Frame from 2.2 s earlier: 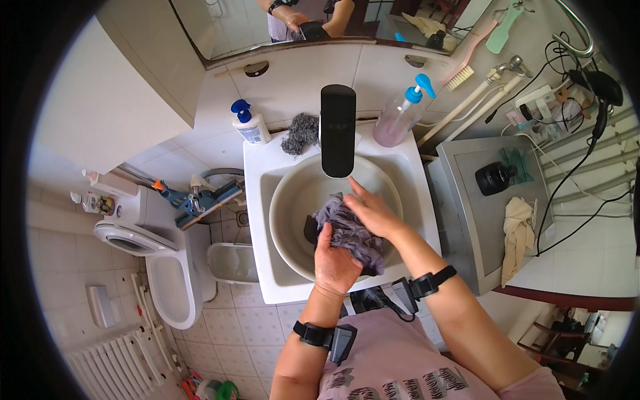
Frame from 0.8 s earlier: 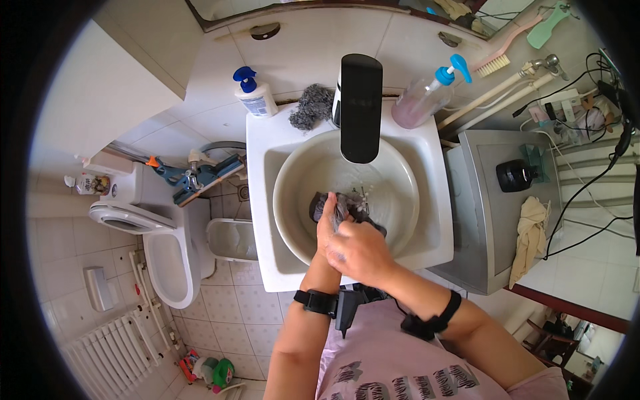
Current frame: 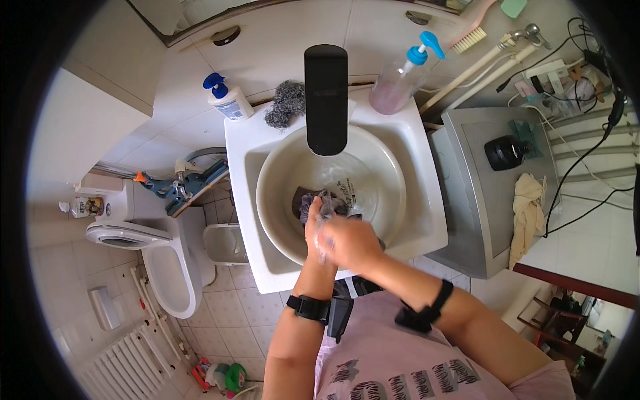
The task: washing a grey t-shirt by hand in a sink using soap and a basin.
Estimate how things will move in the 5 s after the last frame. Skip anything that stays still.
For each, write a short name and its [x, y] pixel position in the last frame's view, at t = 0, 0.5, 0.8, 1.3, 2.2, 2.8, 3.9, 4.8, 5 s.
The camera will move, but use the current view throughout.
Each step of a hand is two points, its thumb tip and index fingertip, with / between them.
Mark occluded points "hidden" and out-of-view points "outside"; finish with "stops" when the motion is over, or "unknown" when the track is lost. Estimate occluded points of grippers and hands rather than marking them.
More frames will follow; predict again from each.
grey t-shirt: [318, 205] [338, 215] [338, 214] [341, 212] [328, 215] [330, 208] [333, 204] [318, 206] [332, 210]
left hand: [315, 200]/[329, 210] [304, 204]/[321, 197] [303, 208]/[320, 198] [301, 211]/[320, 198] [304, 202]/[321, 192] [286, 202]/[299, 185] [319, 206]/[333, 198] [323, 205]/[344, 200] [307, 201]/[331, 188]
right hand: [321, 232]/[325, 226] [362, 189]/[359, 203] [370, 188]/[361, 195] [385, 177]/[372, 182] [352, 244]/[352, 217] [360, 207]/[352, 197] [325, 210]/[333, 209] [336, 196]/[341, 199] [354, 194]/[354, 185]

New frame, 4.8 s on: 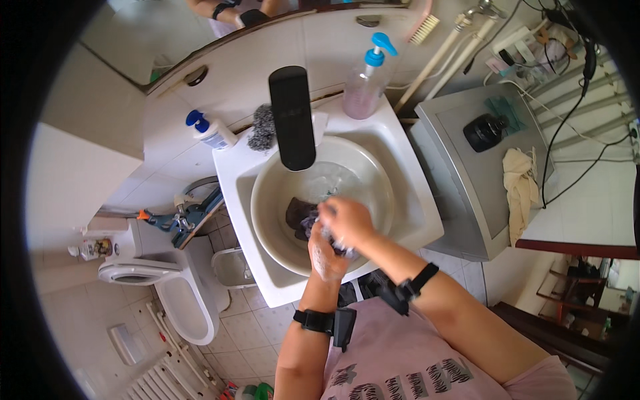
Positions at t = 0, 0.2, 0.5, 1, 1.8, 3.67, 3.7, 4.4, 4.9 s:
grey t-shirt: [310, 219] [323, 221] [324, 215] [319, 219] [320, 219] [346, 213] [346, 212] [320, 217] [320, 220]
left hand: [315, 217]/[334, 210] [298, 216]/[319, 201] [323, 218]/[331, 210] [323, 216]/[336, 209] [317, 215]/[329, 212] [324, 232]/[327, 219] [325, 233]/[328, 220] [324, 215]/[342, 209] [313, 221]/[326, 215]
right hand: [325, 207]/[331, 209] [341, 203]/[342, 194] [337, 232]/[339, 199] [332, 218]/[338, 210] [327, 231]/[332, 224] [392, 170]/[387, 161] [393, 168]/[388, 159] [325, 228]/[330, 222] [324, 234]/[325, 229]

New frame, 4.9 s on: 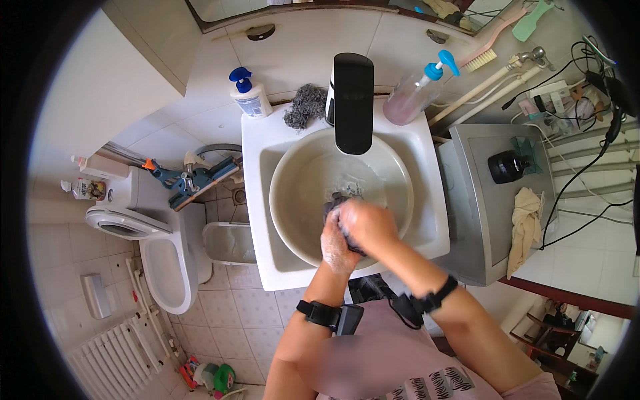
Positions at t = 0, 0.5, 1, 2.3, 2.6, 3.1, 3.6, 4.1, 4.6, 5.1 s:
grey t-shirt: [339, 211] [347, 217] [334, 217] [345, 211] [347, 208] [363, 216] [340, 217] [354, 210] [356, 210] [343, 194]
left hand: [333, 211]/[348, 208] [312, 201]/[339, 193] [322, 206]/[338, 200] [331, 215]/[339, 206] [347, 219]/[352, 207] [330, 216]/[358, 207] [325, 208]/[341, 196] [326, 204]/[359, 192] [320, 202]/[367, 191] [301, 211]/[349, 199]
right hand: [340, 226]/[340, 222] [361, 209]/[363, 202] [342, 259]/[337, 246] [385, 215]/[375, 189] [362, 238]/[362, 215] [387, 200]/[366, 198] [454, 98]/[444, 103] [441, 42]/[433, 59] [438, 111]/[427, 121] [344, 255]/[334, 223]

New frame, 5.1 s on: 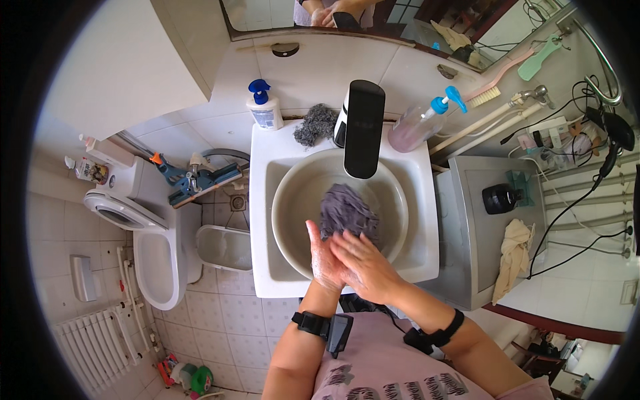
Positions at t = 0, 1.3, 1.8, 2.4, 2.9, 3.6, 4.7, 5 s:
grey t-shirt: [348, 212] [341, 228] [336, 229] [339, 224] [344, 230] [351, 237] [325, 224] [331, 239]
left hand: [307, 223]/[352, 218] [333, 216]/[349, 218] [305, 202]/[320, 200] [324, 218]/[342, 217] [329, 219]/[353, 220] [334, 224]/[347, 220] [297, 198]/[315, 202] [317, 208]/[324, 208]
right hand: [343, 268]/[337, 238] [343, 230]/[345, 234] [354, 254]/[352, 230] [336, 248]/[342, 243] [350, 238]/[352, 210] [349, 226]/[358, 224] [328, 236]/[323, 217] [330, 213]/[334, 207]

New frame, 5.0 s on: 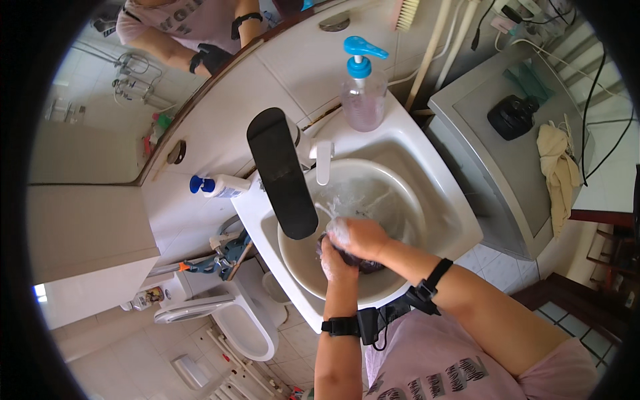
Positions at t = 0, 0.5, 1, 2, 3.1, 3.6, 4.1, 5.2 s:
grey t-shirt: [352, 256] [349, 246] [334, 256] [337, 256] [341, 231] [373, 239] [335, 259] [358, 253]
left hand: [325, 234]/[333, 227] [301, 239]/[304, 240] [320, 246]/[333, 235] [290, 254]/[312, 226] [327, 245]/[351, 219] [339, 250]/[361, 224] [308, 247]/[326, 237] [320, 254]/[340, 256]
right hand: [333, 239]/[336, 227] [362, 231]/[354, 211] [326, 249]/[332, 238] [378, 141]/[377, 142] [341, 284]/[330, 260] [325, 263]/[310, 238] [368, 291]/[349, 269] [330, 271]/[343, 270]

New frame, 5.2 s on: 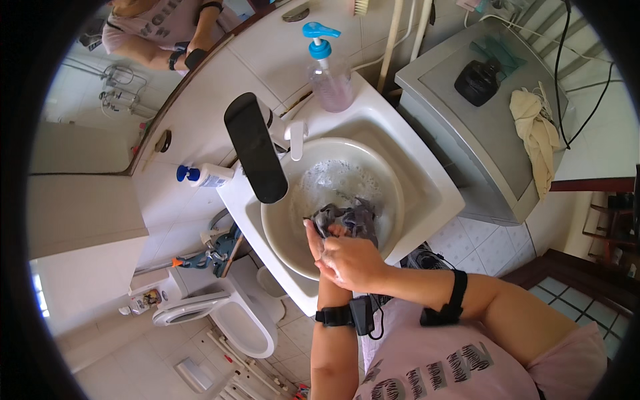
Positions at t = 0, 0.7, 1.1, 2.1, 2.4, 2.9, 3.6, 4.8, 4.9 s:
grey t-shirt: [346, 222] [336, 219] [340, 228] [330, 241] [326, 223] [327, 222] [341, 220] [348, 222] [347, 223]
left hand: [309, 226]/[329, 226] [289, 212]/[304, 200] [322, 211]/[338, 202] [297, 219]/[315, 216] [299, 222]/[326, 216] [295, 216]/[304, 203] [309, 215]/[319, 223] [296, 221]/[305, 216] [295, 220]/[304, 215]
right hand: [319, 240]/[332, 240] [368, 239]/[358, 215] [333, 207]/[348, 205] [331, 268]/[316, 258] [324, 261]/[331, 254] [345, 242]/[335, 211] [329, 226]/[339, 220] [365, 228]/[359, 204] [366, 230]/[359, 205]

